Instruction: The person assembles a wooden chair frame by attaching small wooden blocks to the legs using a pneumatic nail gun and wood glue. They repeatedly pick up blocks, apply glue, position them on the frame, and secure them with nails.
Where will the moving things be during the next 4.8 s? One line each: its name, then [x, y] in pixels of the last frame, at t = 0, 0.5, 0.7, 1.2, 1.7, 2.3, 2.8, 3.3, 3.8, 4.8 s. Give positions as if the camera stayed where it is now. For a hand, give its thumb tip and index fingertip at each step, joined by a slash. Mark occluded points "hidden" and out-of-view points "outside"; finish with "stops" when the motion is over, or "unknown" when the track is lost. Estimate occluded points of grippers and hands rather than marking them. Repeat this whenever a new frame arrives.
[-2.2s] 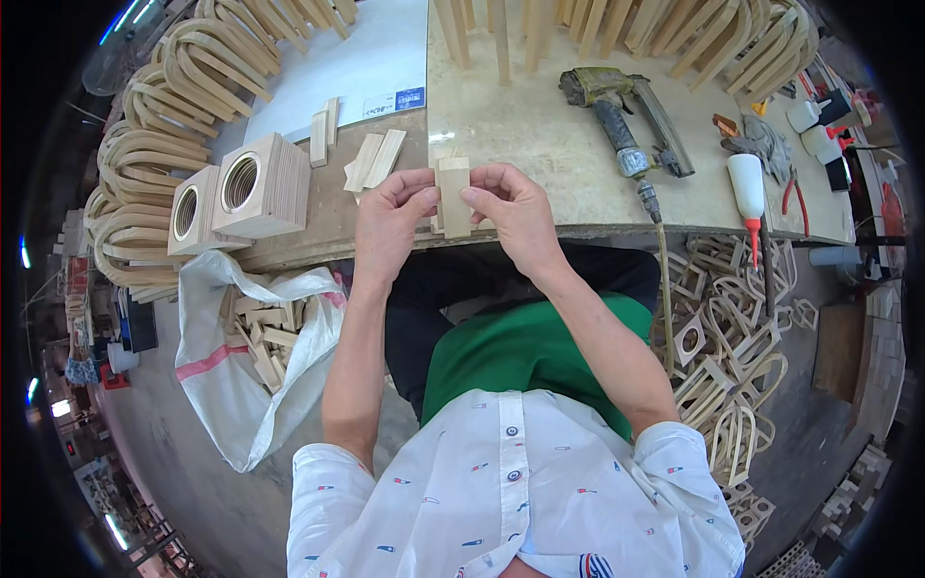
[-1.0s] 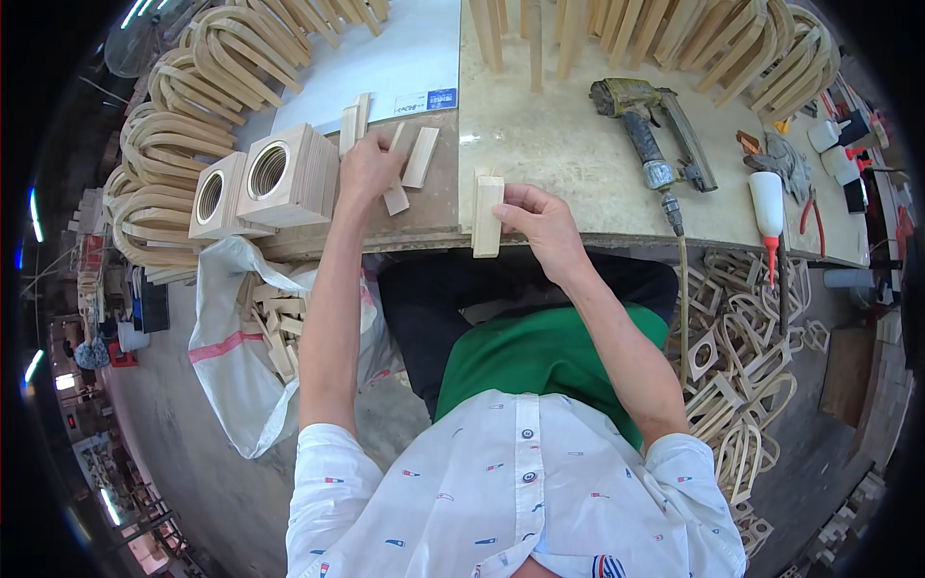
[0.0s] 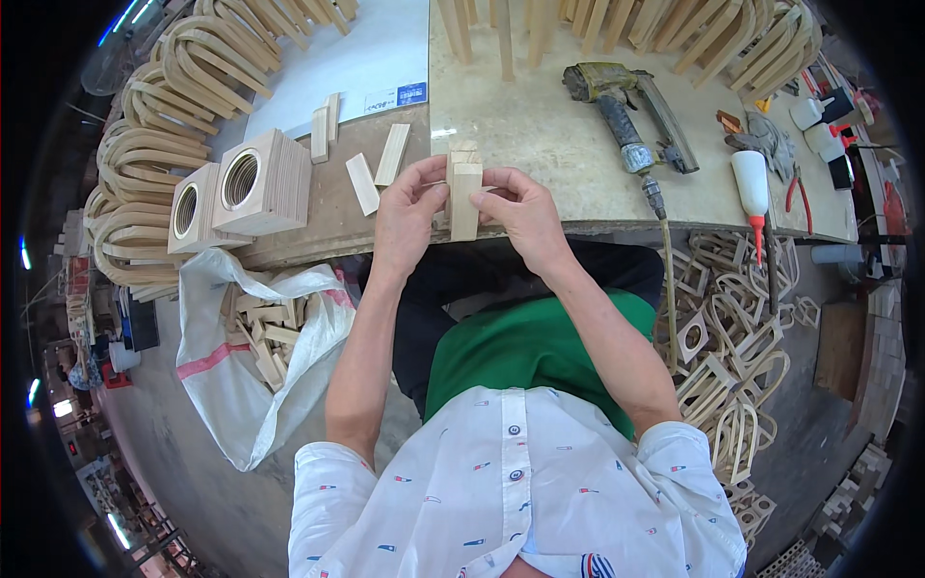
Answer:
stack of small wooden slats: [464, 195] [473, 202] [479, 201] [471, 196] [482, 198] [526, 135] [522, 161] [521, 160] [563, 234] [542, 241]
small wooden slat: [392, 155] [395, 149] [390, 132] [451, 173] hidden hidden hidden hidden hidden hidden
white glue bottle with red nozzle: [752, 191] [752, 191] [752, 191] [752, 191] [752, 191] [752, 191] [752, 191] [752, 191] [752, 191] [764, 167]
left hand: [445, 186]/[450, 159] [395, 156]/[377, 140] [396, 153]/[382, 136] [442, 177]/[453, 148] [457, 185]/[463, 167] [501, 173]/[510, 127] [497, 191]/[510, 147] [507, 192]/[509, 145] [565, 251]/[569, 210] [541, 256]/[529, 217]
right hand: [476, 195]/[474, 180] [484, 197]/[481, 185] [490, 196]/[486, 184] [487, 195]/[477, 178] [498, 196]/[491, 182] [559, 205]/[550, 196] [568, 208]/[558, 199] [557, 204]/[556, 188] [579, 242]/[573, 218] [757, 168]/[762, 149]

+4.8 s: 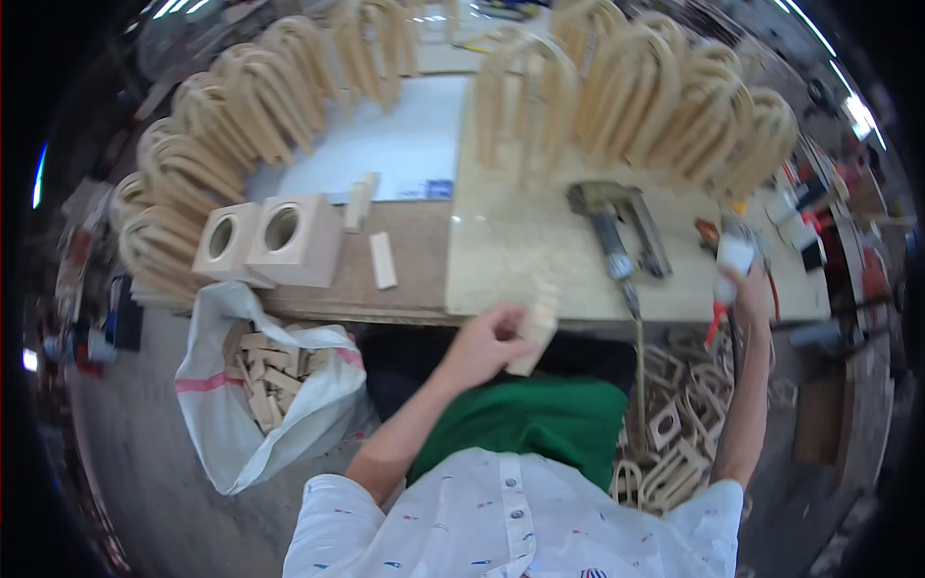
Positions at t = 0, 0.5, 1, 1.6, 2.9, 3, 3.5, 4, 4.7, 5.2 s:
stack of small wooden slats: [535, 332] [564, 301] [557, 295] [549, 299] [561, 304] [560, 303] [555, 301] stops
white glue bottle with red nozzle: [733, 266] [725, 220] [703, 216] [701, 239] [694, 241] [694, 243] [695, 257] [699, 269] [698, 282] [687, 286]
left hand: [533, 345]/[526, 312] [562, 325]/[558, 278] [557, 318]/[551, 273] [550, 320]/[547, 278] [561, 324]/[558, 277] [559, 323]/[557, 277] [557, 320]/[554, 276] [551, 321]/[548, 278] stops
right hand: [726, 268]/[732, 250] [748, 221]/[734, 183] [725, 216]/[714, 187] [709, 245]/[712, 207] [703, 240]/[700, 217] [703, 243]/[702, 218] [707, 258]/[702, 231] [704, 271]/[705, 243] [703, 285]/[707, 255] [690, 291]/[695, 260]

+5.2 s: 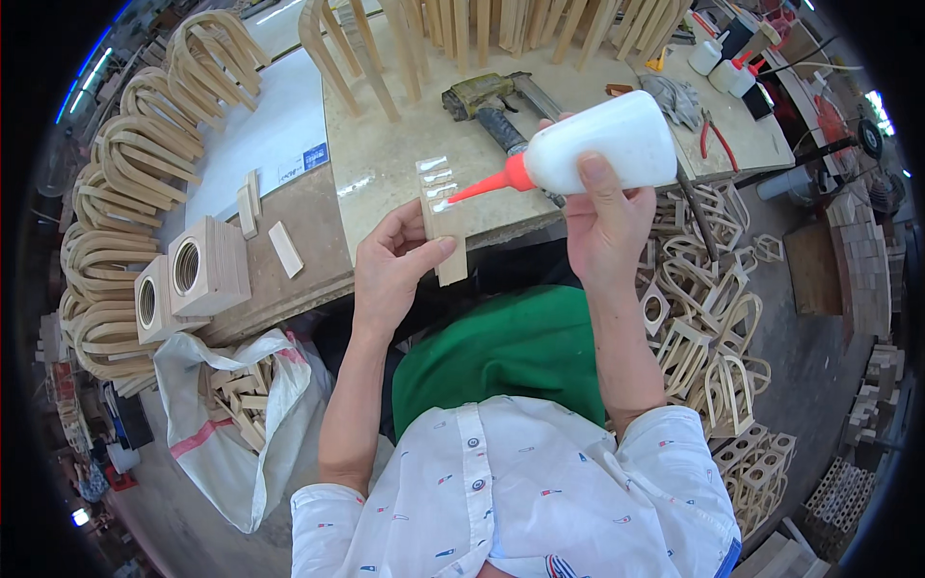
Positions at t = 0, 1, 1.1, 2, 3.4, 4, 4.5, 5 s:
stack of small wooden slats: [444, 223] [415, 160] [417, 161] [423, 165] stops
white glue bottle with red nozzle: [590, 149] [557, 124] [554, 126] [562, 154] [561, 168] [573, 168] [558, 171] [554, 169]
left hand: [449, 242]/[433, 199] [405, 143]/[414, 156] [406, 145]/[415, 157] [405, 149]/[424, 164] [406, 153]/[423, 168] [394, 157]/[410, 169] stops
right hand: [590, 152]/[592, 117] [547, 135]/[560, 101] [542, 138]/[555, 105] [551, 156]/[556, 128] [544, 170]/[553, 148] [555, 170]/[570, 147] [548, 171]/[554, 149] [527, 176]/[550, 143]

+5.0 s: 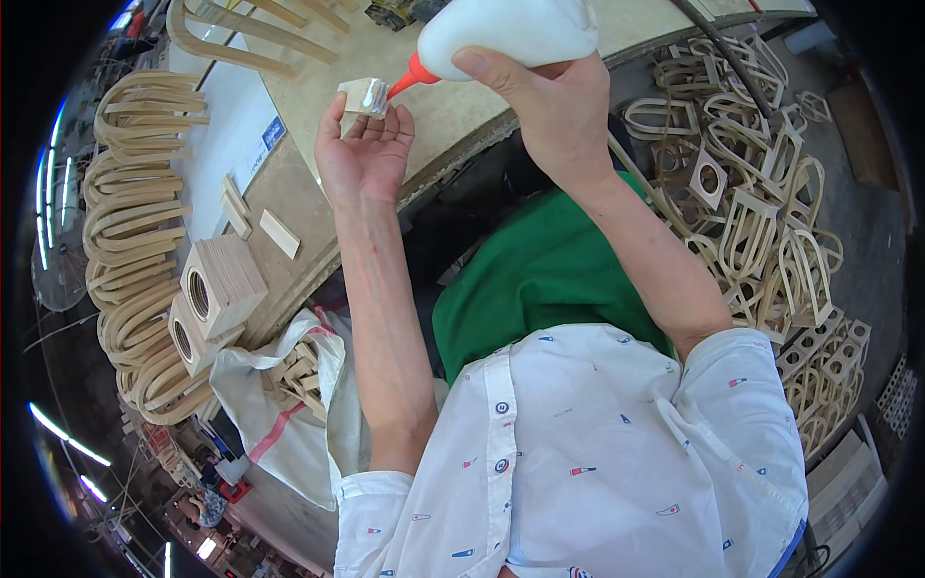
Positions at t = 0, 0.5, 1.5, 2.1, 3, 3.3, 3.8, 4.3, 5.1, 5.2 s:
stack of small wooden slats: [363, 98] [343, 134] [305, 216] [303, 215] stops
white glue bottle with red nozzle: [502, 32] [610, 6] outside outside stops
yellow-green pneumatic nail gun: [405, 12] [405, 12] [405, 12] [405, 12] outside [454, 12] stops
arched bentwood frame: [249, 32] [249, 32] [249, 32] [249, 32] hidden [291, 74] [339, 65] [346, 54] [349, 63] [353, 62]
left hand: [340, 98]/[367, 100] [319, 137]/[336, 122] [310, 210]/[309, 205] [264, 135]/[249, 127] unknown
right hand: [462, 53]/[484, 4] outside outside [536, 53]/[528, 20] [488, 35]/[474, 8] [461, 66]/[451, 36] [435, 104]/[435, 87] [449, 93]/[445, 69] [436, 144]/[423, 133] [433, 132]/[424, 122]

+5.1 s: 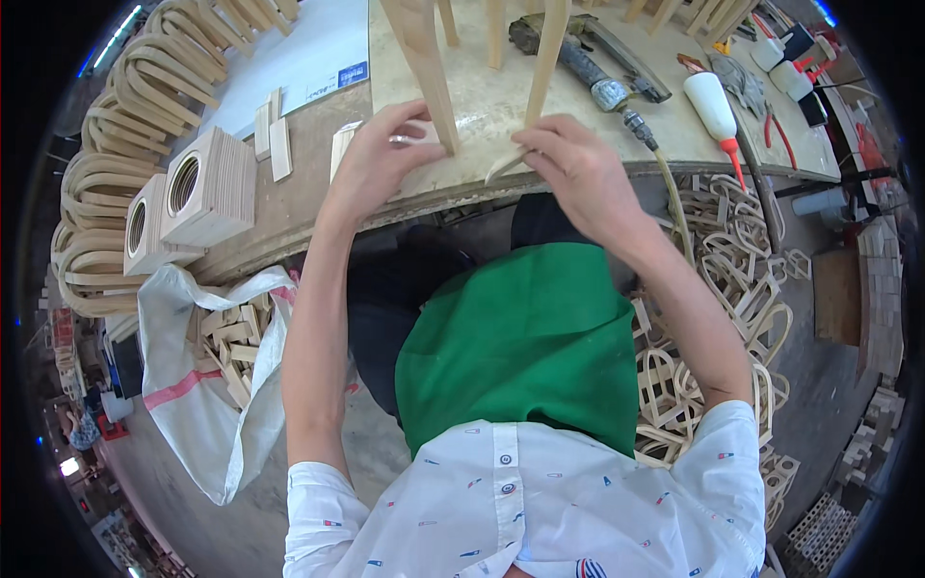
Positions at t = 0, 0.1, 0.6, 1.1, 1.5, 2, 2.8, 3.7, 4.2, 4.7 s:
small wooden crosspiece slat: [507, 165] [508, 156] [494, 142] [488, 143] [487, 142] [486, 143] [492, 143] [512, 130] stops
yellow-green pneumatic nail gun: [591, 61] [591, 61] [591, 61] [591, 61] [591, 61] [591, 61] [591, 61] [688, 162] [554, 228] [547, 225]
arched bentwood frame: [477, 51] [478, 53] [448, 32] [438, 20] [436, 21] [431, 23] [430, 27] [457, 50] [441, 38] [437, 39]
left hand: [436, 144]/[429, 108] [446, 143]/[445, 116] [468, 149]/[470, 131] [469, 162]/[469, 133] [470, 161]/[472, 133] [471, 163]/[478, 133] [473, 159]/[486, 135] stops
right hand: [529, 158]/[522, 143] [527, 148]/[523, 135] [525, 141]/[519, 131] [516, 141]/[510, 131] [512, 140]/[504, 129] [513, 141]/[503, 126] [531, 128]/[528, 114] [700, 98]/[693, 112] [573, 219]/[551, 211] [567, 219]/[546, 211]

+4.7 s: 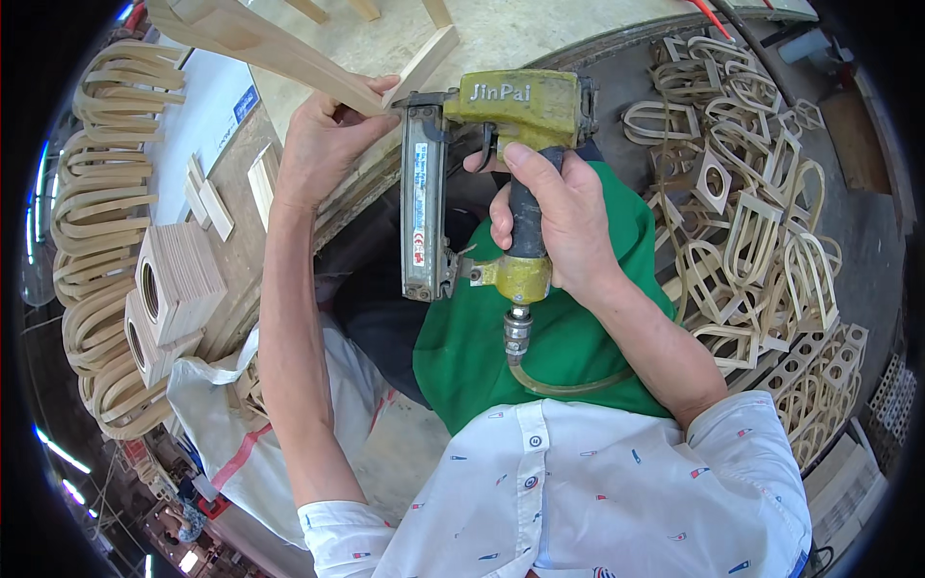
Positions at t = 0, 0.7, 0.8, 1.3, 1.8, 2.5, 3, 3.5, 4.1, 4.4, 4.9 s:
small wooden crosspiece slat: [422, 66] [422, 68] [422, 68] [421, 72] [410, 81] [409, 84] [424, 73] [424, 77] [422, 76] stops
yellow-green pneumatic nail gun: [494, 162] [499, 164] [503, 162] [523, 152] [555, 101] [566, 83] [592, 81] [552, 80] [548, 85] [548, 87] outside
arched bentwood frame: [296, 26] [301, 21] [300, 24] [290, 4] [272, 13] [266, 19] [353, 35] [348, 37] [342, 35] [343, 36] [332, 7]
left hand: [392, 118]/[390, 87] [389, 122]/[386, 96] [388, 123]/[387, 96] [370, 119]/[373, 80] [415, 61]/[418, 33] [416, 62]/[419, 36] [436, 52]/[443, 23] [431, 56]/[436, 25] [432, 53]/[435, 28] [433, 54]/[437, 27] [345, 64]/[341, 49]

